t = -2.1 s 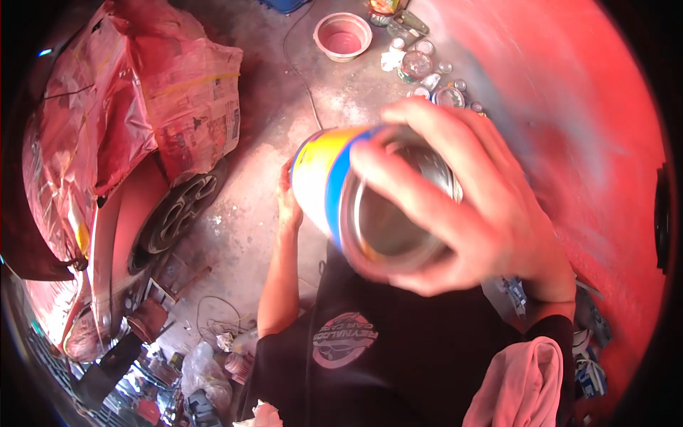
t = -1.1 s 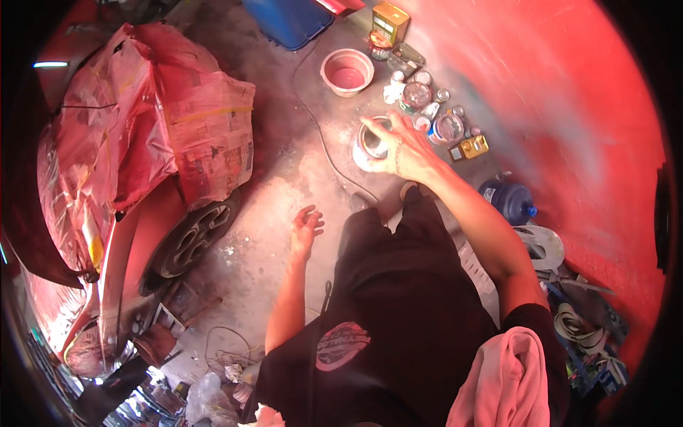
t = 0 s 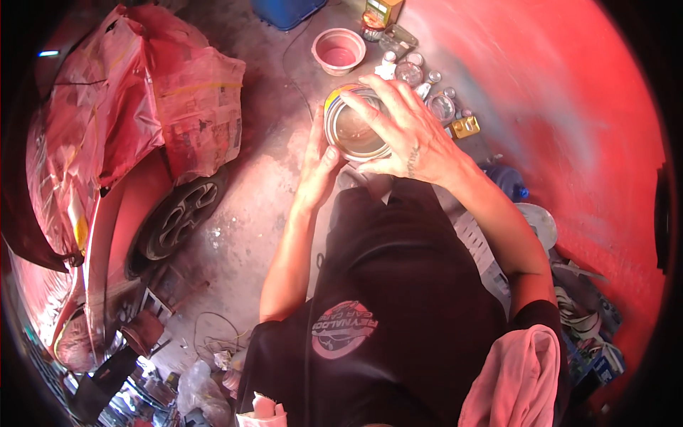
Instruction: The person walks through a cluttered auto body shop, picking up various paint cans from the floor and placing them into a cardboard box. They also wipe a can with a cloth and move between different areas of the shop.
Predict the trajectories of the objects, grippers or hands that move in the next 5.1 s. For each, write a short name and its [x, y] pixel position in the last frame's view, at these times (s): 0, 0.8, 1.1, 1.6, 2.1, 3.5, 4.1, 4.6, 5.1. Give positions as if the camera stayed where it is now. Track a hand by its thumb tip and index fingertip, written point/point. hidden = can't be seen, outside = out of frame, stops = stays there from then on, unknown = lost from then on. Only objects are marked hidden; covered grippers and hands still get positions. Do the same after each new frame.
yellow and blue paint can: [356, 123] [343, 127] [341, 142] [376, 123] [355, 127] [336, 129] [346, 89] [328, 87] [320, 71]
small white stained rag: [384, 70] [384, 70] [384, 70] [384, 70] [384, 70] [384, 70] [388, 76] [402, 36] [406, 28]
left hand: [335, 147]/[328, 107] [327, 142]/[321, 127] [344, 150]/[329, 133] [310, 202]/[301, 200] [308, 193]/[300, 186] [315, 130]/[326, 129] [354, 100]/[343, 82] [338, 98]/[323, 79] [330, 72]/[291, 64]
right hand: [369, 159]/[347, 92] [367, 167]/[358, 120] [358, 169]/[333, 122] [378, 136]/[367, 100] [360, 131]/[351, 94] [424, 123]/[421, 114] [391, 73]/[393, 71] [417, 36]/[416, 36] [409, 15]/[402, 16]

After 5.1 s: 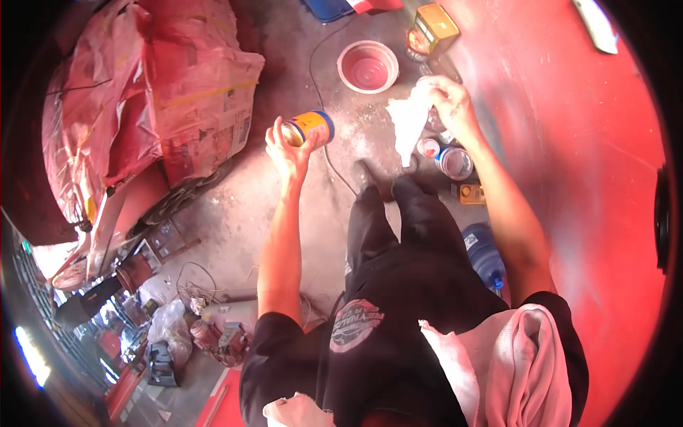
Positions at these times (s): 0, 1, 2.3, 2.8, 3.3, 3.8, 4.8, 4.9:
yellow and blue paint can: [307, 130] [232, 218] [243, 226] [221, 220] [240, 257] [228, 269] [226, 269] [221, 269]
small white stained rag: [410, 120] [262, 230] [329, 204] [341, 211] [286, 222] [300, 318] [291, 309] [264, 331]
left hand: [318, 134]/[279, 115] [262, 227]/[199, 197] [251, 226]/[218, 209] [196, 233]/[183, 210] [199, 269]/[190, 228] [177, 293]/[172, 235] [175, 294]/[171, 244] [176, 298]/[168, 246]
right hand: [430, 90]/[422, 87] [263, 209]/[246, 197] [326, 177]/[316, 159] [345, 194]/[328, 179] [278, 239]/[257, 244] [285, 281]/[267, 276] [308, 287]/[295, 276] [288, 304]/[262, 312]

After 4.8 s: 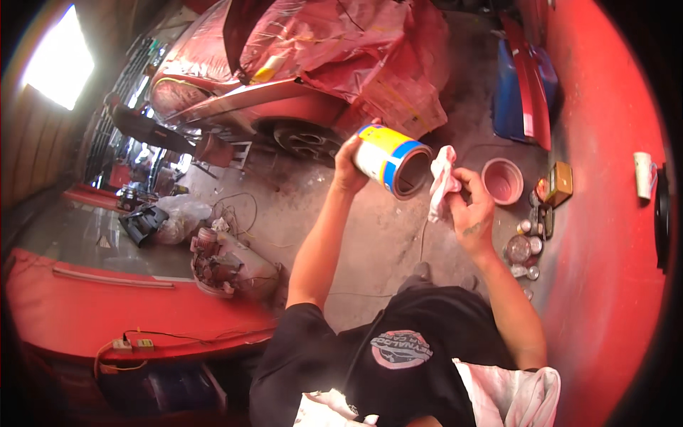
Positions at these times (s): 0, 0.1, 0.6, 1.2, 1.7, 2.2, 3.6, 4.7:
yellow and blue paint can: [392, 160] [393, 155] [399, 172] [407, 176] [398, 167] [371, 167] [372, 137] [395, 136]
small white stained rag: [442, 181] [416, 179] [426, 221] [434, 217] [412, 220] [390, 221] [387, 189] [408, 180]
left hand: [355, 135]/[377, 121] [357, 136]/[377, 119] [373, 149]/[390, 126] [385, 151]/[399, 135] [370, 142]/[392, 126] [344, 142]/[365, 123] [342, 137]/[369, 124] [376, 125]/[399, 123]
right hand: [447, 190]/[448, 178] [422, 196]/[412, 180] [411, 203]/[398, 189] [395, 186]/[390, 170] [397, 168]/[383, 157] [383, 214]/[371, 193] [395, 178]/[385, 168] [386, 161]/[377, 144]

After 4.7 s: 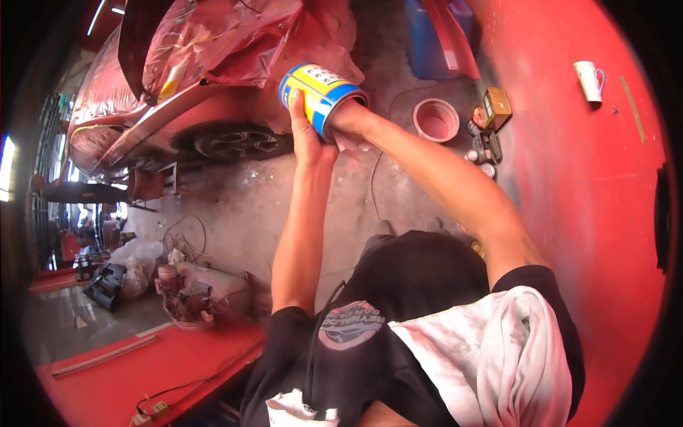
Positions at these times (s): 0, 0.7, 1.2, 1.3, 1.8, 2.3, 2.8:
small white stained rag: [347, 141] [347, 142] [375, 119] [380, 120] [349, 155] [333, 146] [341, 167]
left hand: [297, 92]/[321, 84] [284, 104]/[313, 84] [285, 105]/[306, 89] [292, 105]/[312, 90] [291, 97]/[311, 82] [295, 91]/[313, 90] [283, 105]/[312, 90]
right hand: [317, 128]/[303, 114] [310, 126]/[296, 108] [330, 147]/[309, 133] [340, 148]/[318, 137] [340, 130]/[323, 123] [337, 157]/[328, 142] [328, 130]/[317, 122]

